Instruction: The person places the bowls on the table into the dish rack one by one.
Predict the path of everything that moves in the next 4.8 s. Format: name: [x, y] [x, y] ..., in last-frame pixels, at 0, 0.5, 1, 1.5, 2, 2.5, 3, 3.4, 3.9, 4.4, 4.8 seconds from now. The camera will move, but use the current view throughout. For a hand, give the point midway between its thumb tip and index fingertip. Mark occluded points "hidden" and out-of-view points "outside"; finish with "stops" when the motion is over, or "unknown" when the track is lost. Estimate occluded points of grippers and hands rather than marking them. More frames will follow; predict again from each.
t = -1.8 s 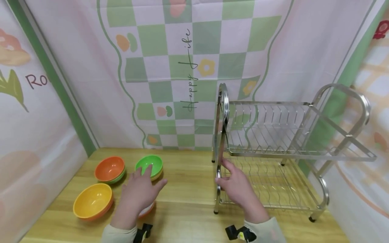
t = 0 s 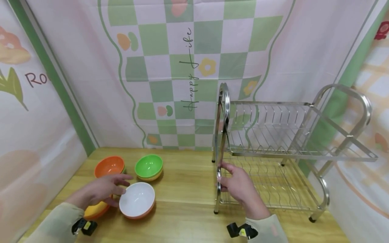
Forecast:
white bowl: [137, 199] [138, 200] [140, 198] [140, 195] [139, 190] [142, 187] [155, 190] [168, 194] [185, 199] [189, 200] [187, 198]
left hand: [137, 186] [140, 191] [140, 190] [138, 187] [137, 183] [139, 180] [151, 182] [163, 187] [178, 191] [180, 194] [181, 193]

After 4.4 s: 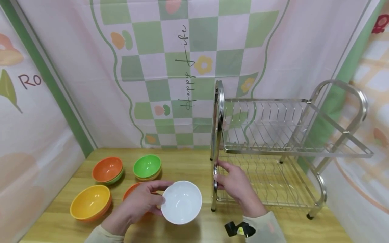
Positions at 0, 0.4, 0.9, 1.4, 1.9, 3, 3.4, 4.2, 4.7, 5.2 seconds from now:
white bowl: [181, 202] [183, 201] [186, 202] [191, 202] [194, 201] [195, 201] [199, 201] [249, 183] [257, 175] [256, 169]
left hand: [178, 194] [179, 193] [183, 193] [187, 193] [190, 192] [191, 191] [194, 191] [212, 171] [221, 168] [225, 169]
right hand: [223, 168] [233, 166] [226, 186] [219, 188] [217, 189] [216, 193] [219, 192] [271, 177] [280, 172] [277, 164]

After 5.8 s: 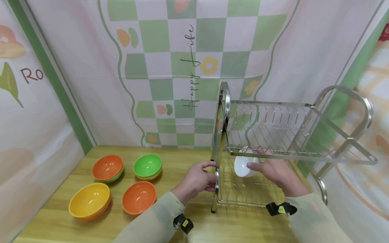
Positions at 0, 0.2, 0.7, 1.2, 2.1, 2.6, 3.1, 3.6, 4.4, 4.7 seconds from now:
white bowl: [246, 164] [242, 164] [235, 161] [229, 160] stops
left hand: [227, 171] [227, 171] [227, 171] [227, 171] [227, 171] [227, 171] [227, 171] [226, 168] [206, 165] [203, 166]
right hand: [256, 155] [250, 153] [239, 151] [235, 152] [236, 147] [250, 140] [248, 154] [238, 160] [224, 171] [224, 171]

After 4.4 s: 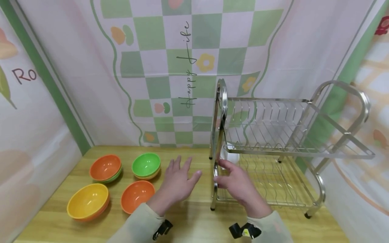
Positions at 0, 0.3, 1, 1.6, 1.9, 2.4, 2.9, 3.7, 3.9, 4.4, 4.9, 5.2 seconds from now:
orange bowl: [137, 196] [137, 196] [137, 196] [137, 196] [137, 196] [137, 196] [142, 196] [144, 197] [145, 197] [151, 200] [160, 199] [165, 199]
left hand: [204, 163] [201, 164] [167, 169] [137, 180] [138, 183] [139, 189] [139, 193] [140, 197] [141, 198] [147, 198] [155, 196] [161, 195]

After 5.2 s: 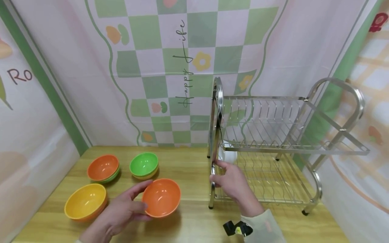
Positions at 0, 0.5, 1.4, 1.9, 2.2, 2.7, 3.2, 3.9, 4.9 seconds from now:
orange bowl: [162, 198] [174, 192] [183, 188] [184, 188] [186, 187] [188, 187] [191, 188] [199, 187] [248, 172]
left hand: [158, 194] [172, 188] [179, 184] [181, 183] [183, 183] [184, 183] [188, 184] [195, 183] [209, 166]
right hand: [220, 167] [220, 168] [226, 172] [218, 170] [217, 169] [214, 170] [212, 174] [220, 173] [270, 164]

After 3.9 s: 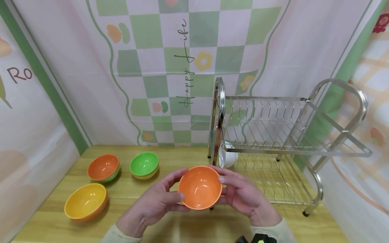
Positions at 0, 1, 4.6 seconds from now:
orange bowl: [200, 188] [249, 172] [243, 158]
left hand: [196, 184] [210, 166] [223, 168]
right hand: [221, 173] [272, 165] [250, 147]

